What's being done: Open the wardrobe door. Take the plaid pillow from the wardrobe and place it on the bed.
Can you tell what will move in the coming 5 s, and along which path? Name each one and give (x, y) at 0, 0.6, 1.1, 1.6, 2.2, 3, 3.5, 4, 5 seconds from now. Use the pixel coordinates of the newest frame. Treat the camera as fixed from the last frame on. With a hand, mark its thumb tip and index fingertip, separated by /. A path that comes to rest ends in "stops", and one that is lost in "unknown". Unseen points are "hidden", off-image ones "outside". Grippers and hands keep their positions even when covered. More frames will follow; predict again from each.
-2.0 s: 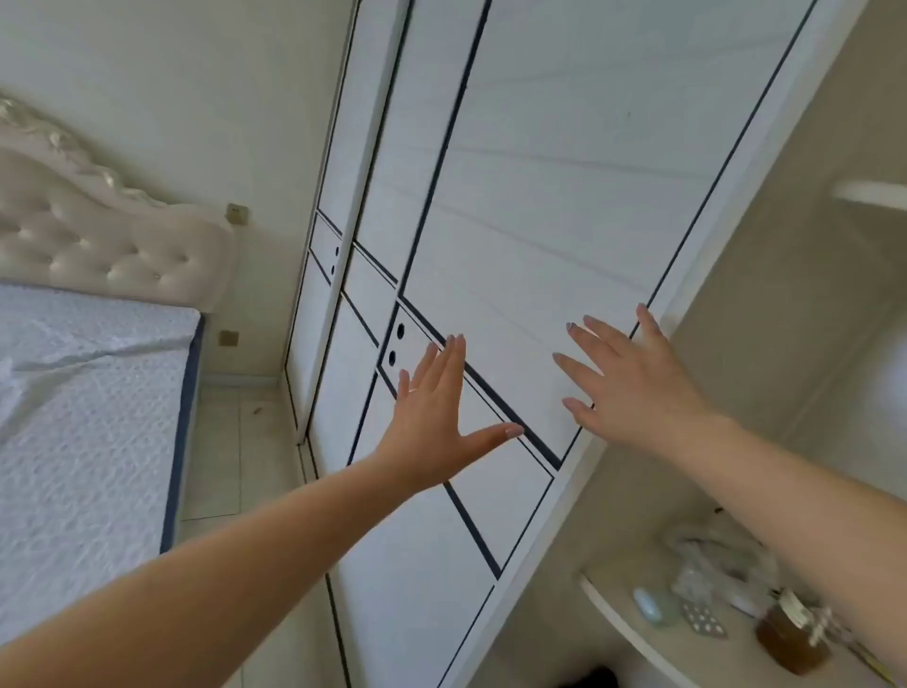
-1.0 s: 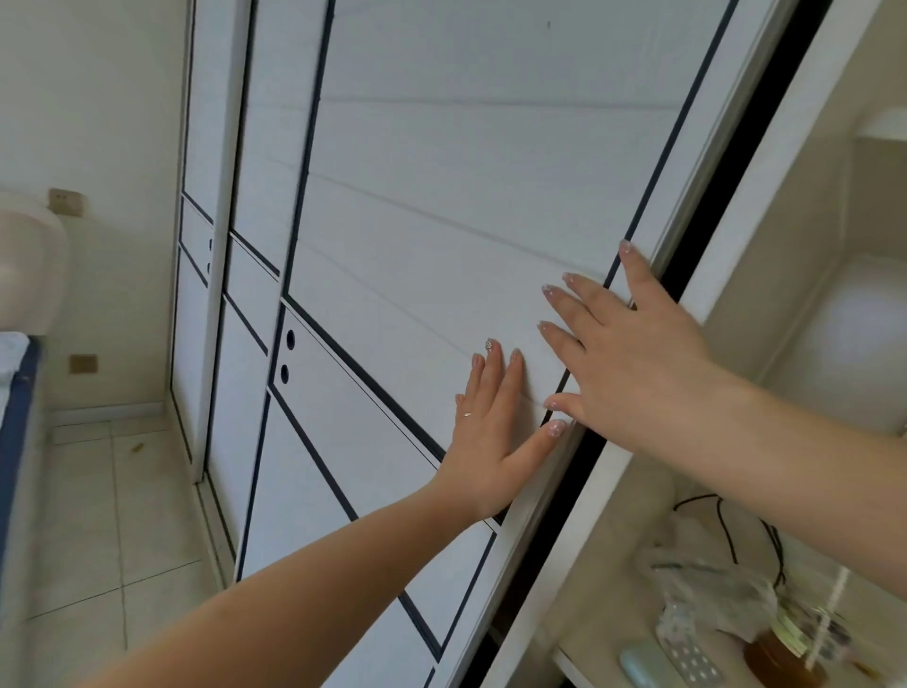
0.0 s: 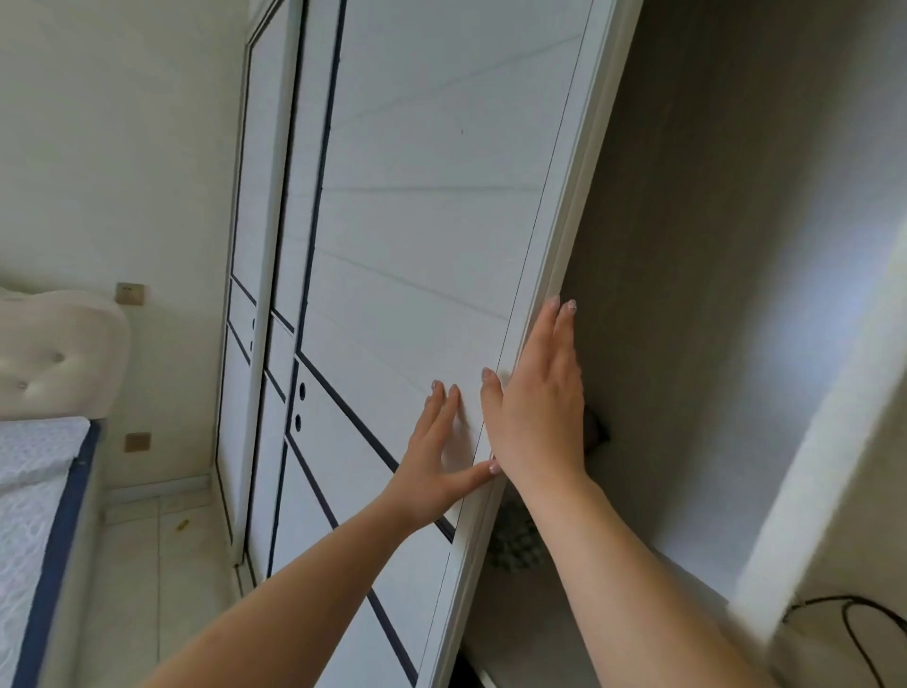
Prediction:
white sliding wardrobe door: (404, 312) (349, 278) (338, 288) (326, 284) (312, 273) (311, 281) stops
plaid pillow: (594, 428) (594, 428) (594, 428) (594, 428) (594, 428) (594, 428) (594, 428) (462, 379) (475, 389)
left hand: (509, 462)/(455, 379) (417, 390)/(393, 347) (381, 362)/(372, 329) (356, 344)/(349, 315) (341, 332)/(335, 305) (351, 322)/(352, 301) (423, 362)/(422, 346) (447, 379)/(404, 387) (451, 391)/(427, 393)
right hand: (485, 362)/(556, 294) (413, 322)/(452, 279) (373, 311)/(411, 279) (349, 310)/(380, 282) (334, 301)/(365, 273) (380, 303)/(394, 279) (473, 353)/(481, 334) (503, 363)/(520, 353) (517, 369)/(525, 383)

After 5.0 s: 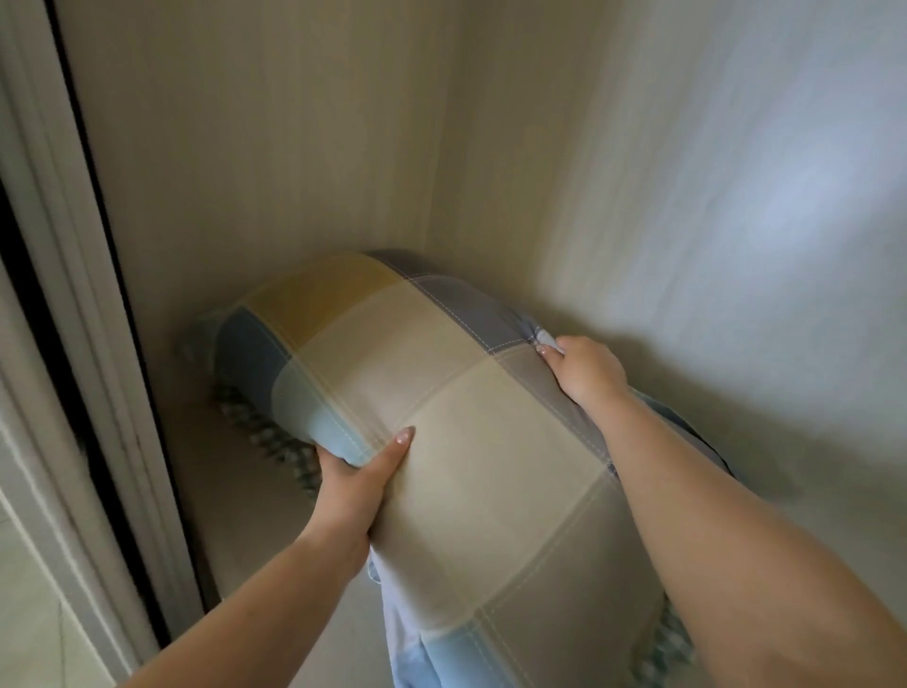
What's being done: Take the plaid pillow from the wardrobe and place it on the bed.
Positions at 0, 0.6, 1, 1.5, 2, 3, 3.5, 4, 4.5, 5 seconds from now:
plaid pillow: (475, 461) (534, 502) outside hidden hidden outside outside outside outside outside
left hand: (414, 430)/(364, 416) (534, 591)/(404, 376) unknown
right hand: (543, 338)/(558, 365) (767, 515)/(730, 546) outside unknown

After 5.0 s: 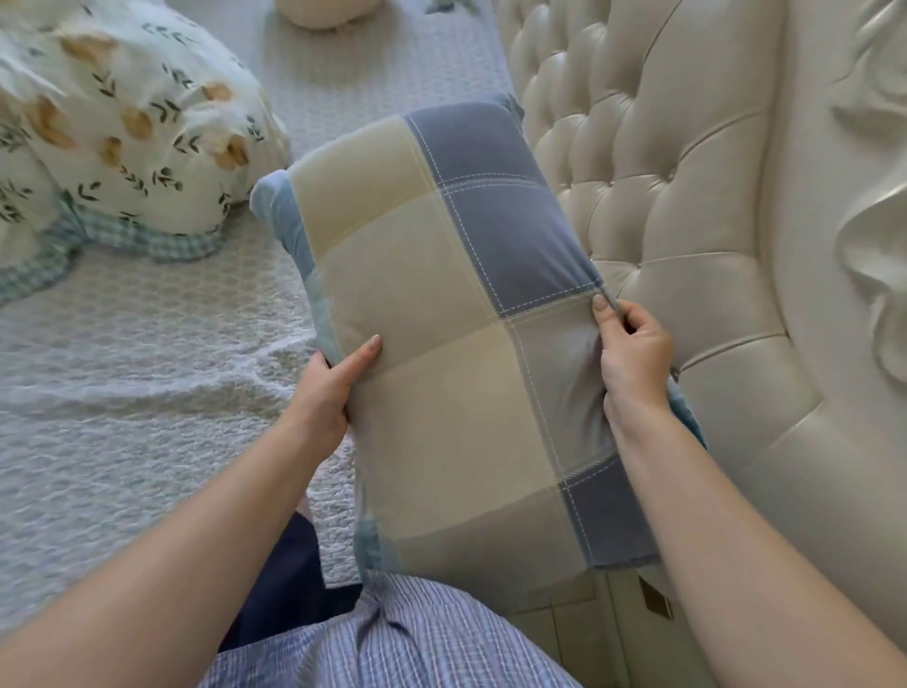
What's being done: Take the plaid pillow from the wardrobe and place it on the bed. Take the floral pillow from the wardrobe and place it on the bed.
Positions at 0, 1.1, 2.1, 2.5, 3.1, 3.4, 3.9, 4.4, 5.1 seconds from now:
plaid pillow: (468, 355) (460, 196) (471, 144) (468, 130) (461, 82) (461, 86) (459, 92) (459, 92) hidden
left hand: (378, 339)/(373, 332) (381, 121)/(380, 123) (419, 89)/(397, 81) (412, 110)/(399, 102) (435, 127)/(415, 87) (436, 143)/(421, 105) (492, 157)/(496, 140) (629, 399)/(644, 377) outside
right hand: (597, 295)/(593, 310) (508, 85)/(505, 93) (504, 48)/(505, 55) (482, 79)/(505, 68) (491, 113)/(494, 64) (493, 134)/(493, 87) (526, 172)/(549, 151) (662, 477)/(704, 456) outside

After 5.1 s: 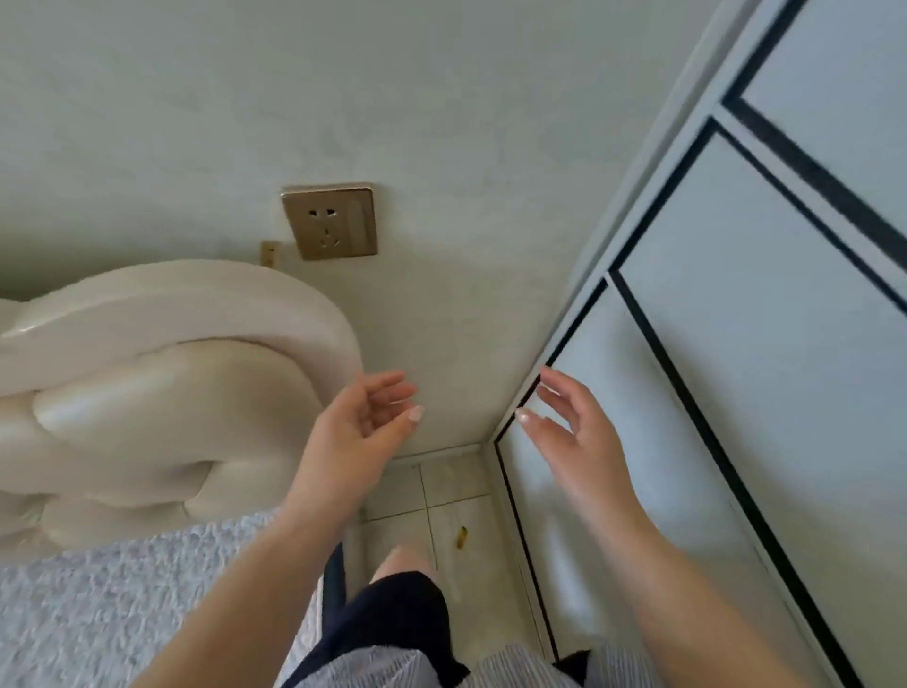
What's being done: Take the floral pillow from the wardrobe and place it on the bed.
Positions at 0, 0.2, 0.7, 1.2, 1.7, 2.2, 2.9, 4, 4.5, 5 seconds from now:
left hand: (418, 412)/(410, 376) (541, 424)/(549, 384) outside unknown
right hand: (519, 412)/(535, 366) (606, 451)/(633, 407) outside unknown

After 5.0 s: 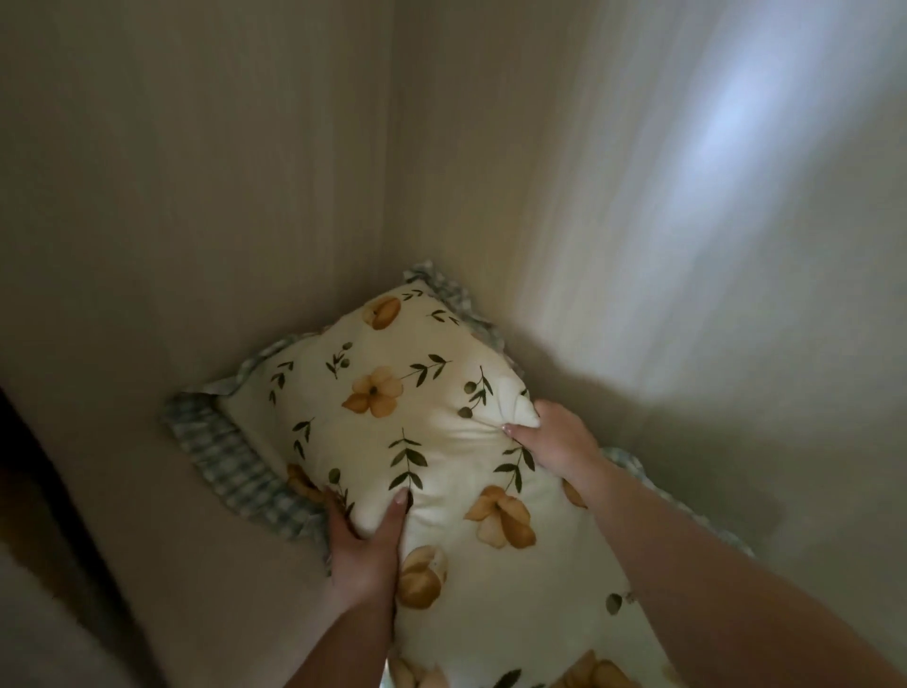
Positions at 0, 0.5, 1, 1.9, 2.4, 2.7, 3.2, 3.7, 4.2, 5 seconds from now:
floral pillow with gingham ruffle: (453, 489) outside hidden hidden outside outside outside outside outside outside
left hand: (408, 482)/(338, 478) outside/(386, 663) unknown
right hand: (503, 422)/(521, 423) (810, 596)/(824, 616) unknown

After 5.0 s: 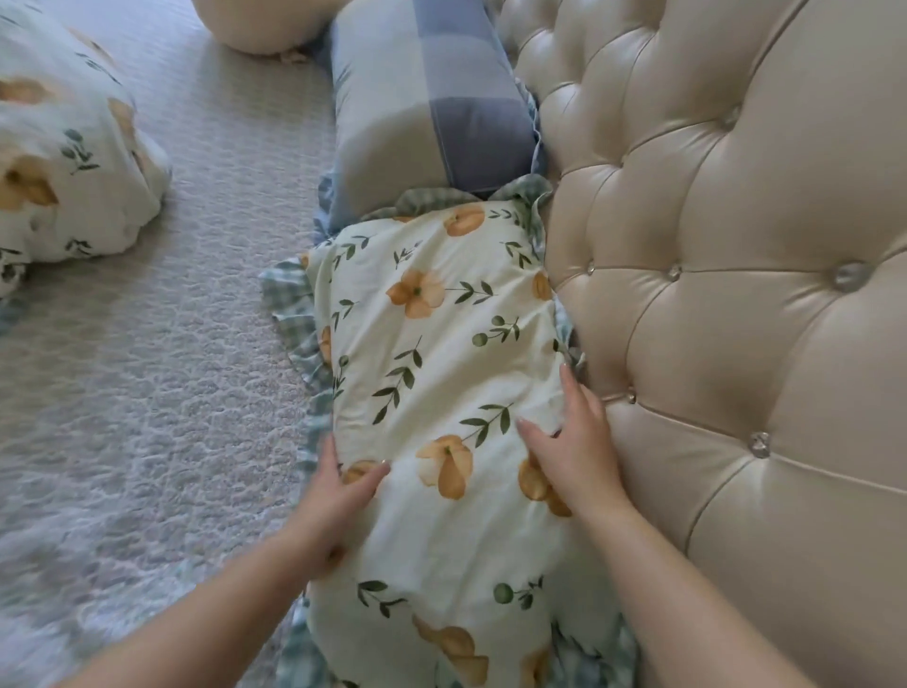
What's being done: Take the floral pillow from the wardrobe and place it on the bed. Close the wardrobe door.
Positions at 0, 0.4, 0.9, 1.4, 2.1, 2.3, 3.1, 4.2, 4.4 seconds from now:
floral pillow with gingham ruffle: (439, 418) (436, 424) (431, 422) (431, 430) outside outside hidden hidden hidden
left hand: (395, 456)/(340, 422) (420, 561)/(345, 486) (396, 607)/(426, 495) (398, 554)/(423, 474) unknown
right hand: (520, 416)/(565, 362) (499, 503)/(551, 440) (519, 604)/(522, 511) (541, 531)/(523, 461) unknown

